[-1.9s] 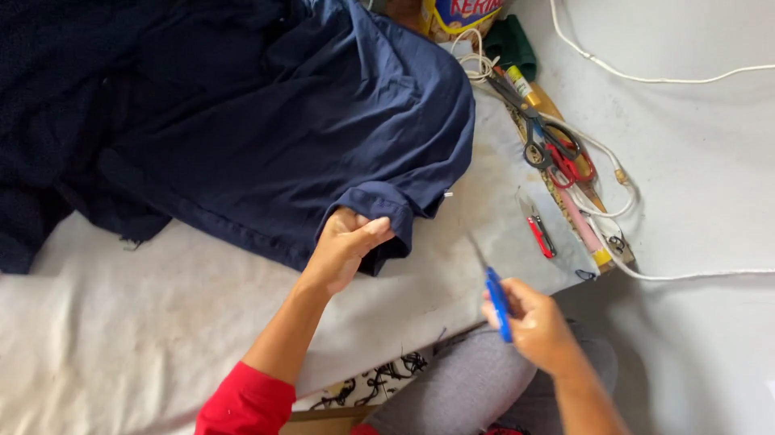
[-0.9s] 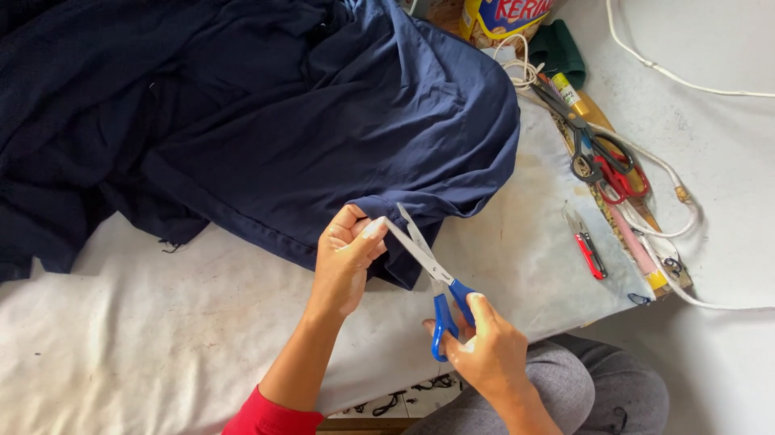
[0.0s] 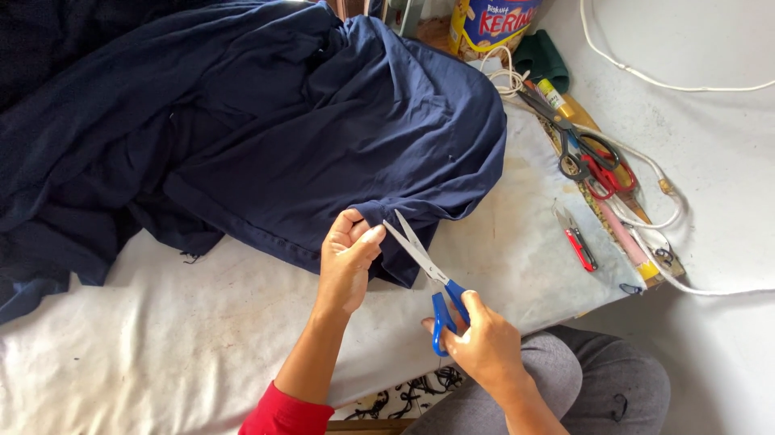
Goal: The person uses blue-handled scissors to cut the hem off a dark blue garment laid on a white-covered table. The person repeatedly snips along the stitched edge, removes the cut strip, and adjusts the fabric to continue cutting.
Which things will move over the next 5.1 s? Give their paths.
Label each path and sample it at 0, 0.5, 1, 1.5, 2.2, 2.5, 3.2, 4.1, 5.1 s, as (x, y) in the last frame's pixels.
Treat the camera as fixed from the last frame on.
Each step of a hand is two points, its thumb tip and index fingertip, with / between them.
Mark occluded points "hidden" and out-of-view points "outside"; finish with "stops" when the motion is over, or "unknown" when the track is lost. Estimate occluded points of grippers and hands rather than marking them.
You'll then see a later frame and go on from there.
blue-handled scissors: (438, 275) (480, 310) (503, 316) (497, 305) (487, 307) (477, 274) (505, 321) (508, 307) (627, 289)
dark blue garment: (351, 139) (360, 160) (342, 165) (336, 167) (334, 177) (335, 192) (340, 199) (345, 198) (398, 217)
left hand: (381, 228)/(375, 217) (419, 275)/(409, 262) (414, 299)/(403, 276) (409, 296)/(398, 274) (411, 299)/(400, 276) (456, 323)/(445, 300) (432, 319)/(429, 308) (441, 315)/(433, 303) (371, 282)/(379, 279)
right hand: (426, 326)/(457, 306) (484, 352)/(513, 341) (526, 348)/(537, 337) (535, 339)/(536, 321) (511, 336)/(524, 324) (463, 316)/(473, 299) (518, 351)/(541, 333) (508, 343)/(529, 320) (590, 332)/(598, 321)

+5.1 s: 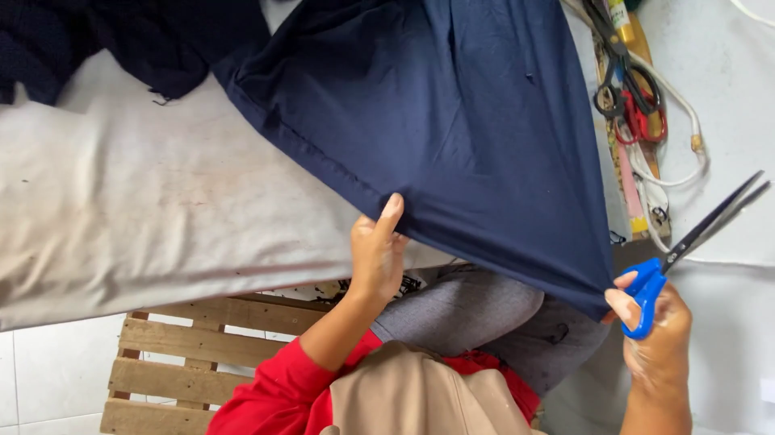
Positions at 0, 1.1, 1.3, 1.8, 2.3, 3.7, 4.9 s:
blue-handled scissors: (666, 262) (493, 256) (497, 258) (497, 256) (477, 248) (469, 233) (439, 216)
dark blue garment: (442, 127) (447, 140) (446, 141) (449, 140) (453, 138) (457, 124) (452, 124)
left hand: (399, 196)/(407, 195) (401, 238)/(394, 217) (409, 238)/(398, 215) (414, 246)/(400, 219) (407, 242)/(391, 212) (384, 222)/(367, 196) (375, 209)/(345, 175)
right hand: (608, 295)/(620, 287) (516, 290)/(527, 266) (524, 289)/(532, 272) (528, 287)/(534, 272) (508, 277)/(516, 267) (499, 263)/(502, 250) (469, 246)/(474, 235)

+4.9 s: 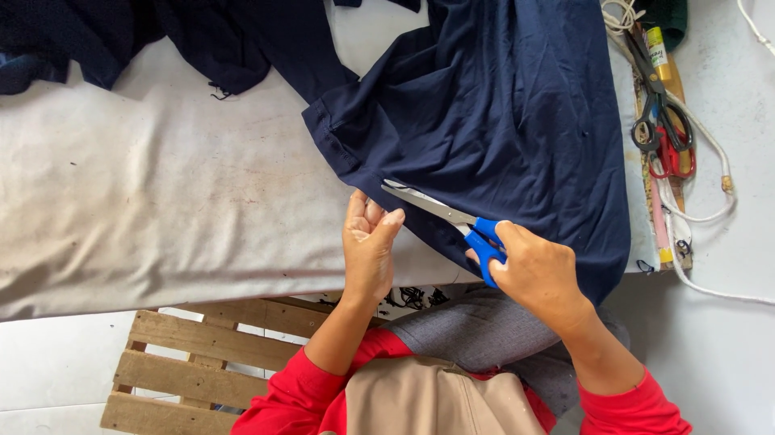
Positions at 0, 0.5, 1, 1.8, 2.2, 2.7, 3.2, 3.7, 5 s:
blue-handled scissors: (464, 222) (461, 223) (562, 267) (542, 295) (542, 292) (542, 284) (530, 274) (527, 268) (518, 258)
dark blue garment: (490, 133) (488, 131) (495, 148) (506, 170) (510, 168) (513, 162) (517, 160) (518, 162) (537, 158)
left hand: (405, 210)/(375, 174) (402, 211)/(377, 176) (438, 224)/(441, 208) (450, 260)/(460, 252) (464, 260)/(463, 242) (473, 267)/(458, 235) (475, 257)/(454, 219) (466, 249)/(450, 217) (474, 236)/(453, 199)
right hand: (492, 254)/(499, 243) (467, 257)/(486, 243) (557, 302)/(567, 276) (563, 329)/(575, 314) (567, 328)/(577, 314) (564, 316)/(577, 307) (541, 310)/(565, 297) (538, 300)/(564, 296) (543, 294)/(555, 287)

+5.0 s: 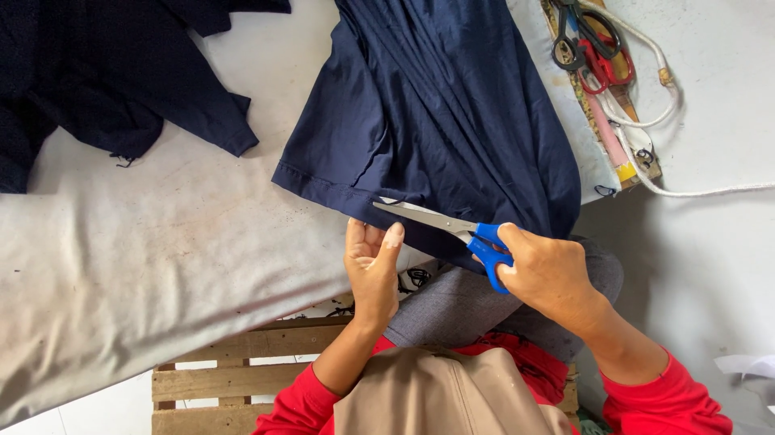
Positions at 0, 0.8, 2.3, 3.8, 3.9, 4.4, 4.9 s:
blue-handled scissors: (463, 228) (452, 223) (470, 181) outside outside outside (705, 103)
dark blue garment: (436, 127) (437, 128) (438, 128) outside outside outside (356, 70)
left hand: (399, 224)/(371, 194) (403, 225)/(376, 198) (448, 246)/(414, 204) outside outside outside (31, 117)/(39, 40)
right hand: (498, 257)/(504, 247) (475, 253)/(491, 241) (441, 232)/(459, 205) outside outside outside (694, 112)/(679, 109)

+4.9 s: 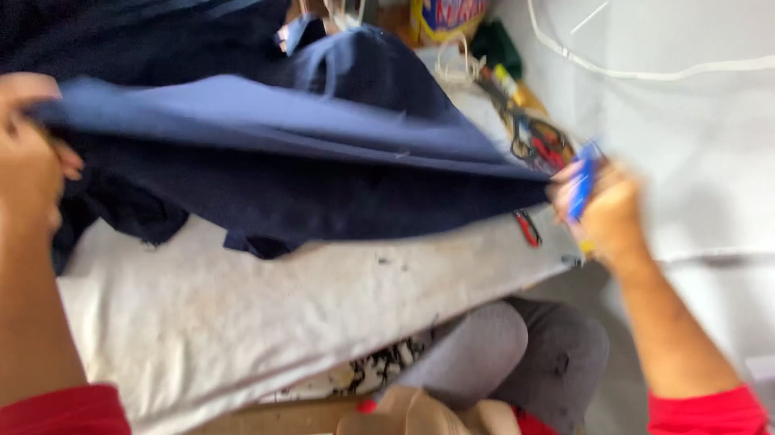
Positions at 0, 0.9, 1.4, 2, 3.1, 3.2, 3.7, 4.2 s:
blue-handled scissors: (586, 169) (425, 224) (447, 217) (460, 247) (422, 294) (423, 293) (447, 296) (448, 295)
dark blue garment: (321, 151) (285, 170) (288, 175) (282, 178) (257, 197) (258, 196) (257, 194) (264, 195)
left hand: (66, 191)/(85, 135) (413, 284)/(415, 264) (366, 283)/(364, 287) (413, 267)/(415, 274) (335, 297)/(322, 275) (345, 298)/(333, 279) (359, 297)/(348, 270) (375, 301)/(355, 272)
right hand: (579, 175)/(571, 174) (437, 252)/(444, 249) (446, 254)/(458, 250) (444, 280)/(456, 275) (433, 327)/(448, 303) (434, 325)/(447, 300) (456, 332)/(482, 312) (477, 318)/(482, 311)

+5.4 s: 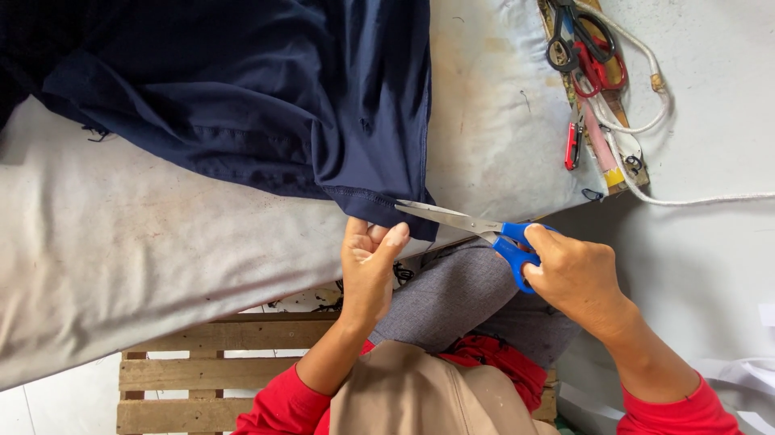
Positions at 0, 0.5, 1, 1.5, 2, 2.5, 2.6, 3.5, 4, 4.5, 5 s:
blue-handled scissors: (487, 228) (476, 221) (467, 219) (462, 217) (462, 217) (460, 217) (453, 215) (441, 211) (433, 204) (422, 200) (415, 198)
dark blue garment: (279, 91) (280, 87) (280, 88) (280, 90) (282, 91) (277, 93) (276, 92) (265, 90) (260, 90) (264, 86) (261, 79)
left hand: (403, 224)/(374, 187) (403, 223)/(375, 189) (398, 221)/(369, 190) (405, 222)/(373, 185) (388, 216)/(367, 190) (398, 219)/(368, 186) (402, 220)/(371, 184) (373, 214)/(340, 179) (358, 208)/(328, 175) (358, 205)/(328, 174) (366, 209)/(327, 174)
right hand: (533, 256)/(535, 251) (506, 248)/(520, 242) (489, 245)/(513, 245) (488, 246)/(509, 241) (486, 244)/(504, 237) (480, 246)/(502, 238) (471, 245)/(495, 235) (479, 244)/(481, 233) (463, 235)/(472, 224) (446, 231)/(459, 221) (438, 230)/(454, 223)

